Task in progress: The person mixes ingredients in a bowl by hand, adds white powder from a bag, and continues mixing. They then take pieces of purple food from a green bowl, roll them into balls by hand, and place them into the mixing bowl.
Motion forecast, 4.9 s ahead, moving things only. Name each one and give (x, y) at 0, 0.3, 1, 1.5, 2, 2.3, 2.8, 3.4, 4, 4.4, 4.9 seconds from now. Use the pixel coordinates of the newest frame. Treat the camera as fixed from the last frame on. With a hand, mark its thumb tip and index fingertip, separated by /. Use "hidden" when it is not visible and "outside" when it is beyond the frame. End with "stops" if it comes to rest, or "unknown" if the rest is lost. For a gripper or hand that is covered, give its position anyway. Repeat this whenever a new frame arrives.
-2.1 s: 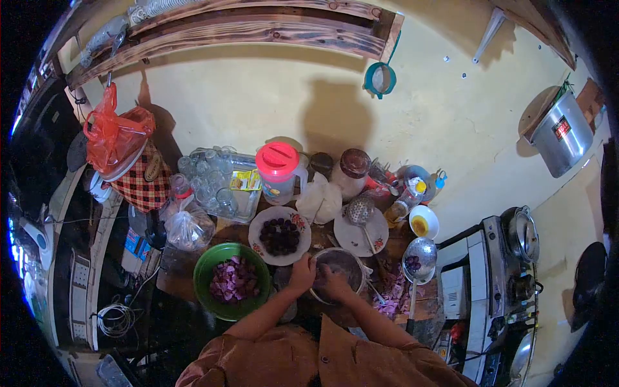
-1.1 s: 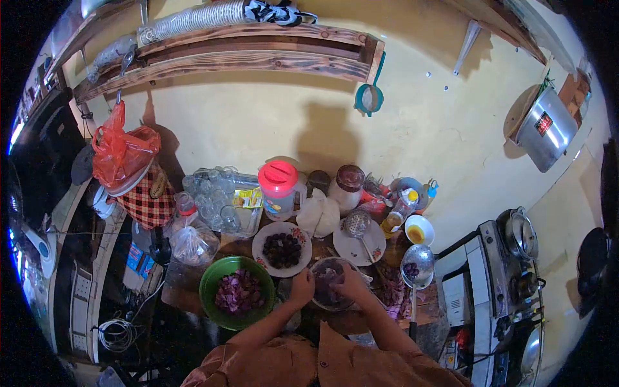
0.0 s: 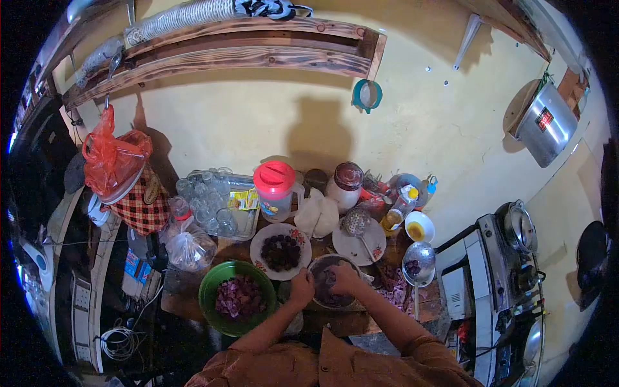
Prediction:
purple dough lump: (328, 282) (325, 282) (323, 275) (329, 292) (319, 293) (318, 287) (324, 291) (327, 291) (325, 284) (324, 284) (327, 292)
left hand: (310, 272)/(307, 275) (311, 271)/(308, 275) (311, 274)/(307, 277) (306, 281)/(303, 286) stops
right hand: (333, 293)/(331, 267) (321, 292)/(323, 274) (319, 278)/(327, 270) (328, 305)/(335, 278) (322, 304)/(326, 282) (321, 295)/(327, 281) (334, 293)/(343, 274) (340, 303)/(340, 279) (330, 296)/(330, 282) (326, 289)/(331, 279) (330, 302)/(333, 275)

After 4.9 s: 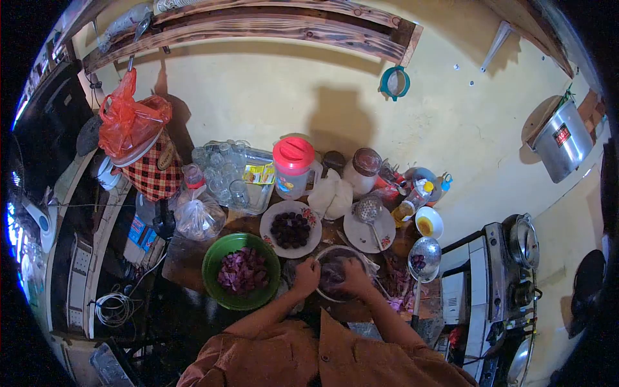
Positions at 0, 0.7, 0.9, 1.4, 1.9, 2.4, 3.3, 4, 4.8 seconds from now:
purple dough lump: (333, 275) (327, 262) (337, 258) (333, 265) (331, 260) (341, 268) stops
right hand: (334, 285)/(341, 258) (328, 271)/(335, 263) (333, 267)/(346, 255) (327, 272)/(337, 254) (336, 263)/(341, 257) (343, 267)/(348, 256) (342, 264)/(346, 258) (341, 274)/(345, 247) (336, 284)/(342, 259)

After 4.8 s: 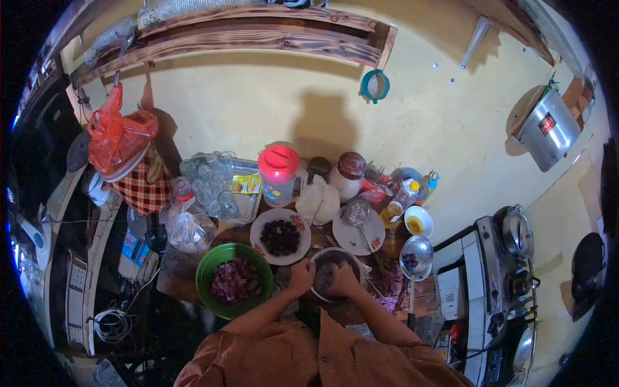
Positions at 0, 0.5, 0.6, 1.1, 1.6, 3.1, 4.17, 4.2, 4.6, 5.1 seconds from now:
purple dough lump: (332, 271) (328, 267) (328, 263) (332, 277) (326, 275) (322, 261) (325, 266) (325, 266) (328, 259) (326, 268)
right hand: (328, 288)/(333, 263) (330, 275)/(335, 262) (329, 271)/(336, 256) (332, 286)/(336, 264) (331, 281)/(334, 268) (326, 269)/(333, 253) (323, 268)/(327, 257) (323, 267)/(327, 257) (319, 262)/(326, 252) (326, 277)/(334, 257)

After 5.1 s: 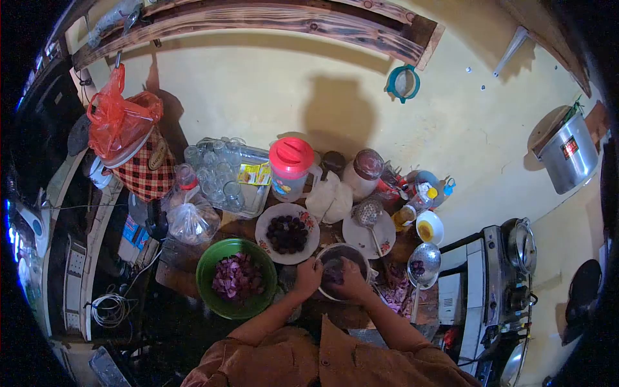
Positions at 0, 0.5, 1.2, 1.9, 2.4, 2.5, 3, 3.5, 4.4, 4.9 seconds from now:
right hand: (332, 281)/(343, 261) (332, 271)/(337, 262) (340, 285)/(349, 265) (333, 277)/(340, 270) (347, 294)/(347, 272) (336, 290)/(343, 264) (335, 272)/(337, 261) (345, 291)/(350, 267) (329, 283)/(338, 272) (334, 266)/(342, 260)

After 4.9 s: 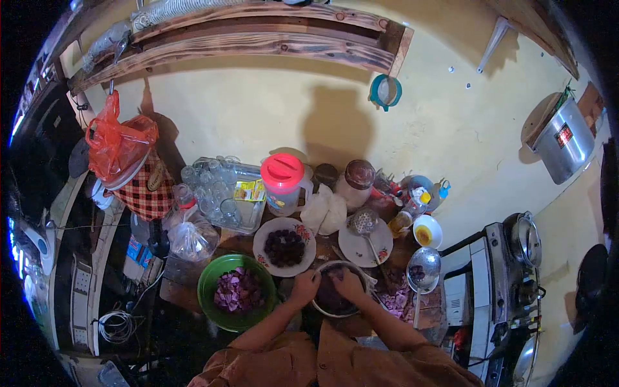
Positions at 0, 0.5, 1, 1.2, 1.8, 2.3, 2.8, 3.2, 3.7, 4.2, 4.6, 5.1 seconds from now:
purple dough lump: (334, 284) (337, 288) (330, 281) (332, 288) (349, 294) (337, 291) (335, 290) (333, 282) (327, 285) (327, 289) (332, 294) (335, 297)
left hand: (320, 273)/(315, 277) (323, 276)/(318, 280) (319, 278)/(314, 281) (315, 278)/(310, 283) (365, 305)/(361, 291) (329, 284)/(327, 277) (322, 285)/(328, 275) (314, 283)/(325, 272) (313, 285)/(323, 276) (314, 288)/(323, 278) (314, 289)/(322, 279) (325, 270)/(338, 271)
right hand: (331, 276)/(339, 270) (332, 291)/(340, 281) (324, 281)/(334, 276) (331, 273)/(331, 269) (370, 279)/(338, 275) (366, 280)/(356, 276) (341, 289)/(350, 291) (322, 297)/(317, 288) (326, 300)/(326, 300) (326, 294)/(324, 290) (338, 286)/(337, 279) (337, 289)/(337, 277)

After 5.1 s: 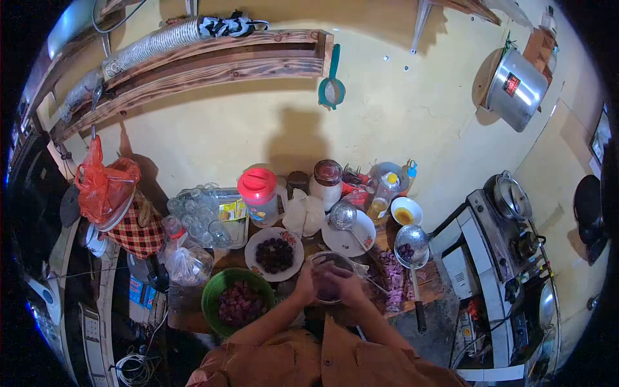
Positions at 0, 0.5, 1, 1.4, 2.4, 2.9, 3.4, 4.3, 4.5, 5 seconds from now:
perforated metal skimmer: (347, 224) (347, 224) (347, 224) (348, 226) (368, 224) (382, 248) (386, 258) hidden hidden hidden
green bowl of purple food pieces: (239, 304) (239, 304) (239, 304) (239, 304) (239, 304) (239, 304) (239, 304) (240, 297) (234, 285) (327, 251)
left hand: (312, 260)/(325, 260) (303, 250)/(307, 264) (315, 261)/(322, 265) (329, 265)/(331, 270) (323, 269)/(327, 269) (322, 272)/(324, 276) (254, 282)/(254, 283) (212, 314)/(209, 307) (206, 307)/(203, 297) (286, 266)/(285, 255)
right hand: (328, 275)/(326, 266) (340, 269)/(342, 259) (355, 270)/(358, 265) (370, 269)/(380, 263) (385, 274)/(392, 269) (395, 306)/(402, 298) (393, 315)/(401, 307) (372, 308)/(390, 295) (376, 299)/(396, 289) (352, 280)/(344, 273)

